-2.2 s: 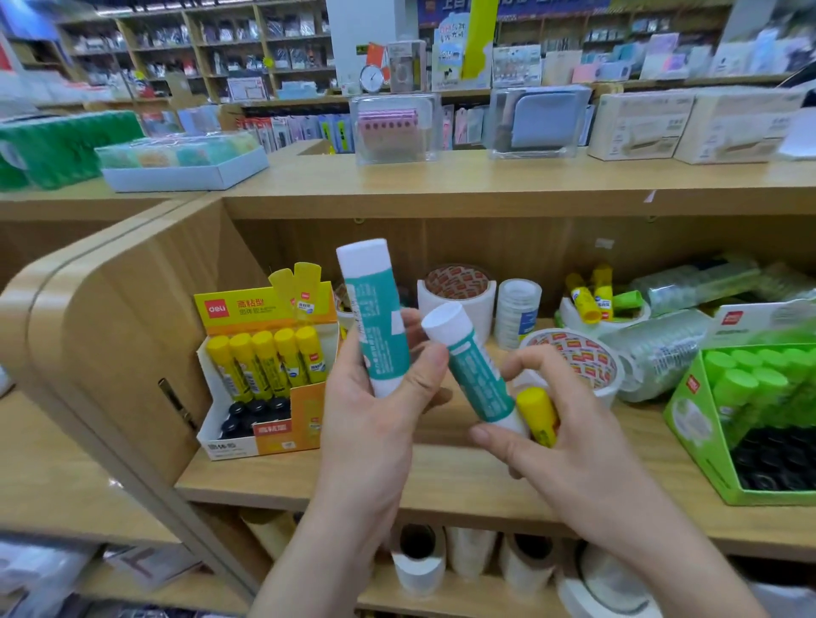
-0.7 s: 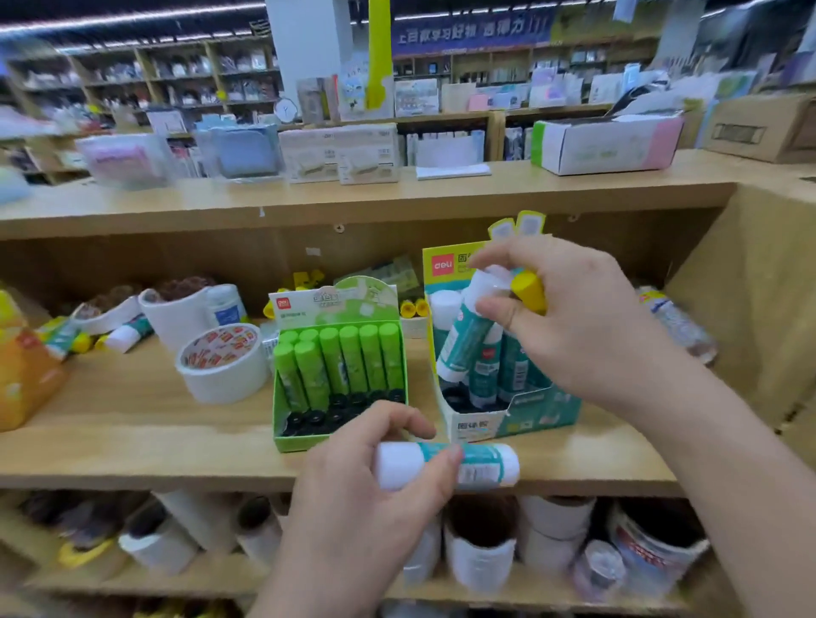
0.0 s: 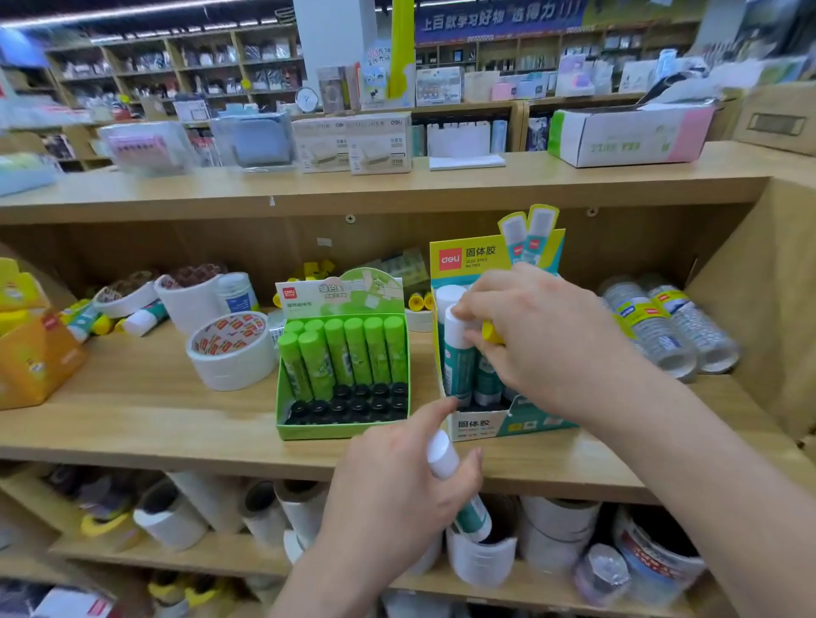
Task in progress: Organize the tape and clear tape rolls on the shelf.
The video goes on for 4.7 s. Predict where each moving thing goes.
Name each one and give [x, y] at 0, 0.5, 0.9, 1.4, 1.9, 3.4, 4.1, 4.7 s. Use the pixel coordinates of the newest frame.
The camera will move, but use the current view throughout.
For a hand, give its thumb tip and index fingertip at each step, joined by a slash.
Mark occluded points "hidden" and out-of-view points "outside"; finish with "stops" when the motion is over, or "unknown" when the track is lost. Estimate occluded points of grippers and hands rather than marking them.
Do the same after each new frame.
teal and white glue stick: [459, 488] [446, 451] [489, 343] [552, 341] [579, 339] [551, 324] hidden hidden
yellow glue stick: [492, 333] [521, 301] [667, 361] [664, 365] [665, 362] [558, 366] [180, 370] outside
yellow and orange glue stick display box: [28, 344] [28, 344] [28, 344] [28, 344] [28, 344] [28, 344] [28, 344] [43, 366]
left hand: [490, 449]/[466, 383] [468, 423]/[422, 395] [461, 328]/[468, 255] [547, 345]/[557, 296] [557, 336]/[588, 301] [499, 355]/[512, 393] [132, 392]/[130, 388] outside
right hand: [463, 318]/[451, 311] [479, 294]/[450, 266] [591, 357]/[570, 342] [605, 359]/[581, 337] [611, 351]/[586, 302] [544, 358]/[557, 307] [177, 333]/[209, 313] outside

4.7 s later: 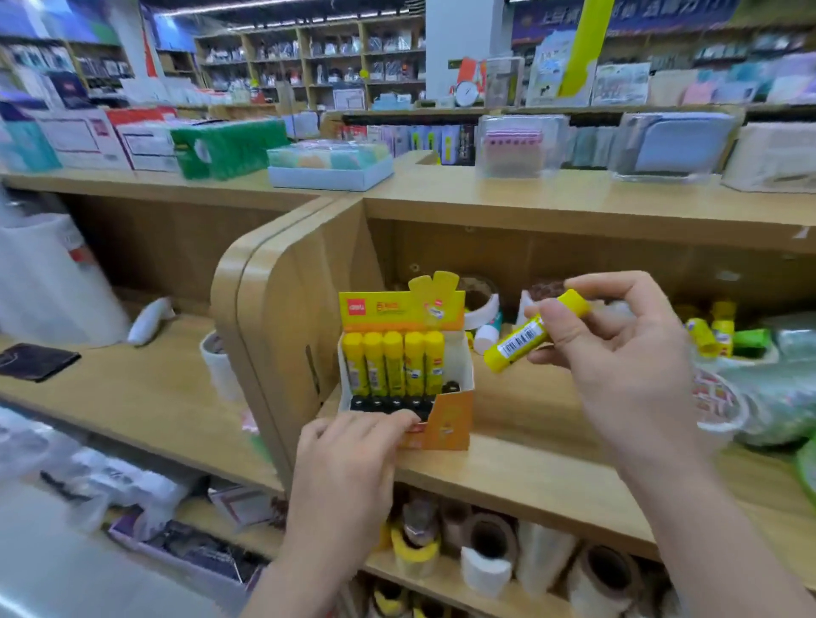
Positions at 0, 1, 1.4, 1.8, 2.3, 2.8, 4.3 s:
yellow glue stick: [535, 331] [463, 362] [458, 365] [460, 363] [593, 353] stops
yellow and orange glue stick display box: [405, 376] [436, 383] [433, 380] [427, 377] [488, 365] [552, 356] [542, 339]
teal and white glue stick: hidden hidden hidden hidden [414, 326] [414, 326] [432, 335]
left hand: [388, 440]/[414, 418] [411, 378]/[439, 342] [413, 379]/[439, 341] [457, 411]/[442, 343] [517, 452]/[521, 367] [548, 412]/[575, 335] [410, 355]/[408, 323]
right hand: [544, 301]/[568, 290] [458, 347]/[458, 330] [455, 336]/[455, 341] [469, 343]/[451, 338] [508, 355]/[524, 348] [580, 336]/[596, 316] [428, 329]/[432, 312]

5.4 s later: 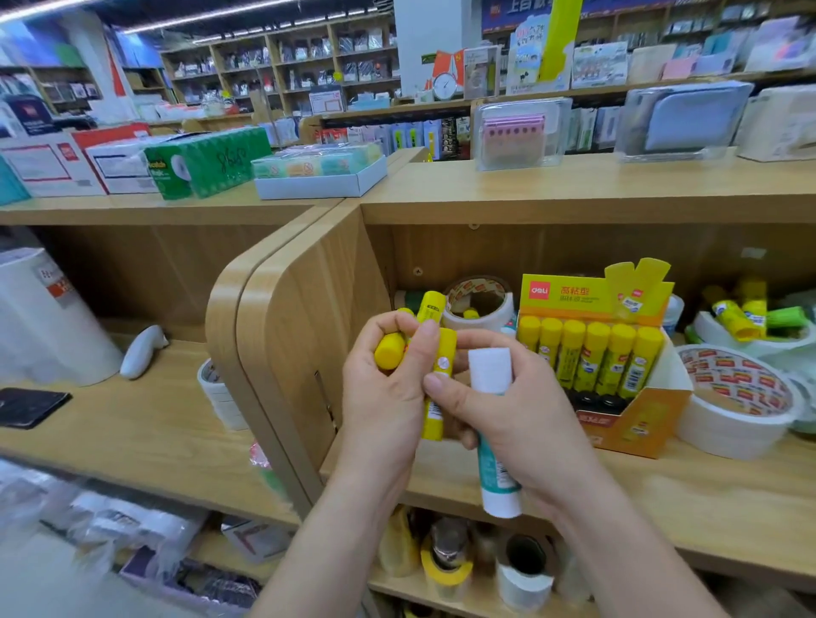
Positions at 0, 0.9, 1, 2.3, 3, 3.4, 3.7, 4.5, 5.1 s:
teal and white glue stick: [495, 433] [566, 438] [556, 434] [573, 447] outside outside outside outside outside
yellow glue stick: [391, 349] [434, 392] [435, 393] [425, 386] [620, 430] outside outside outside outside
yellow glue stick: [427, 312] [467, 392] [468, 406] [453, 383] [659, 428] outside outside hidden hidden
yellow glue stick: [437, 385] [513, 387] [509, 383] [523, 375] [760, 428] outside outside outside outside
left hand: [439, 322]/[427, 337] [498, 433]/[482, 395] [487, 384]/[492, 387] [506, 393]/[491, 398] [734, 471]/[727, 474] outside outside outside outside
right hand: [419, 382]/[435, 342] [502, 393]/[494, 365] [490, 384]/[480, 353] [518, 380]/[521, 320] [734, 414]/[721, 385] outside outside outside outside

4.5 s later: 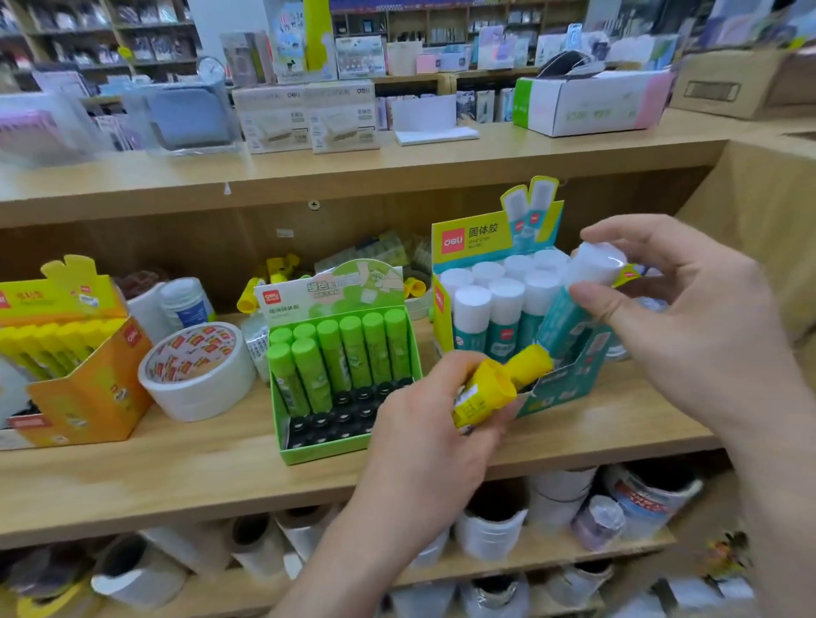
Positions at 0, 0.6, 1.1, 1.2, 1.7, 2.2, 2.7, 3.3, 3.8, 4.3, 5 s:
teal and white glue stick: [574, 306] [558, 337] [559, 331] [559, 331] [559, 331] [559, 331] hidden hidden hidden hidden hidden
yellow glue stick: [482, 398] [472, 386] [424, 385] [417, 398] [320, 460] [257, 495] [54, 483] outside outside outside outside
yellow glue stick: hidden hidden [456, 383] [452, 397] [365, 450] [315, 540] [210, 512] outside outside outside outside
yellow glue stick: [525, 367] [513, 364] [492, 371] [494, 387] [446, 420] [407, 498] [187, 525] outside outside hidden hidden
left hand: [522, 405]/[501, 376] [511, 387]/[500, 383] [512, 391]/[492, 408] [512, 408]/[501, 412] [422, 479]/[418, 448] [325, 487]/[325, 427] [61, 479]/[116, 420] outside outside outside outside
right hand: [573, 284]/[580, 237] [557, 308]/[559, 296] [536, 338]/[543, 273] [481, 371]/[482, 308] [468, 387]/[469, 383] [347, 443]/[325, 437] [159, 455]/[181, 463] outside outside outside outside

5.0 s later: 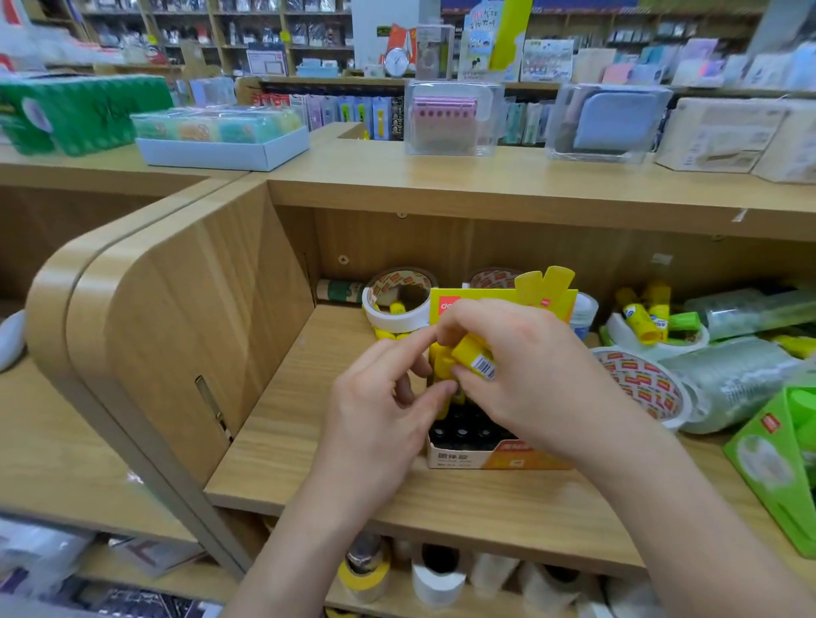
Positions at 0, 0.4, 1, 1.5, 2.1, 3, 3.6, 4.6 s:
yellow glue stick: [441, 372] [447, 376] [447, 367] [441, 365] [439, 370] [453, 387] stops
yellow glue stick: [476, 359] [542, 331] [494, 348] [484, 351] [467, 377] [471, 358] [467, 380] [467, 391]
yellow glue stick: hidden [565, 302] [548, 318] [530, 332] [509, 341] [577, 360] [567, 347] [520, 348]
left hand: [449, 385]/[452, 318] [450, 376]/[451, 342] [465, 369]/[452, 355] [452, 382]/[451, 334] [447, 385]/[450, 330] [480, 345]/[478, 332] [483, 373]/[473, 338] [469, 361]/[468, 335]
right hand: [444, 372]/[437, 343] [497, 286]/[513, 294] [473, 315]/[480, 297] [477, 346]/[470, 307] [458, 360]/[458, 344] [561, 349]/[589, 267] [563, 313]/[571, 282] [512, 341]/[515, 305]

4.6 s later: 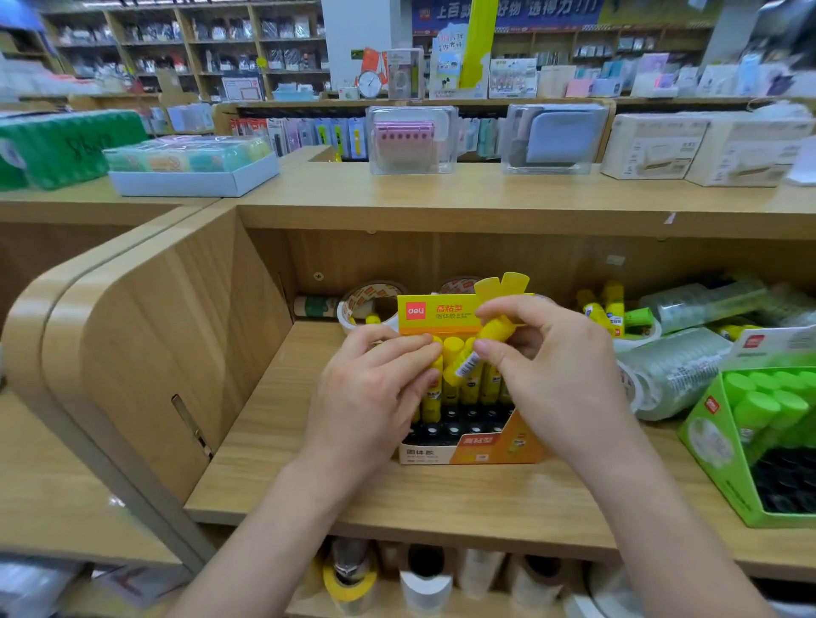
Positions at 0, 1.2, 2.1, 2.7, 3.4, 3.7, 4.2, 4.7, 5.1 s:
yellow and orange glue stick display box: [469, 382] [469, 382] [452, 387] [321, 377] [315, 357] stops
yellow glue stick: [432, 392] hidden hidden hidden [287, 371] stops
yellow glue stick: [479, 349] [454, 379] [309, 370] stops
white tape roll with red printed core: [594, 380] [594, 380] [594, 380] [594, 380] [571, 398] [563, 404] [551, 412] stops
bunch of yellow and green glue sticks: [612, 312] [612, 312] [612, 312] [612, 312] [612, 312] [612, 312] [634, 318] [620, 319] [608, 323]
left hand: [433, 364]/[433, 341] [453, 381]/[454, 344] [430, 390]/[434, 354] [318, 367]/[355, 351] [450, 402]/[459, 386] [543, 388]/[555, 381] [641, 303]/[636, 288] [647, 313]/[638, 299] [609, 322]/[613, 306]
right hand: [470, 343]/[469, 309] [481, 354]/[472, 351] [491, 379]/[483, 350] [344, 418]/[367, 326] [543, 426]/[531, 383] [539, 452]/[523, 435] [602, 419]/[606, 365] [610, 418]/[623, 353] [614, 400]/[629, 342]

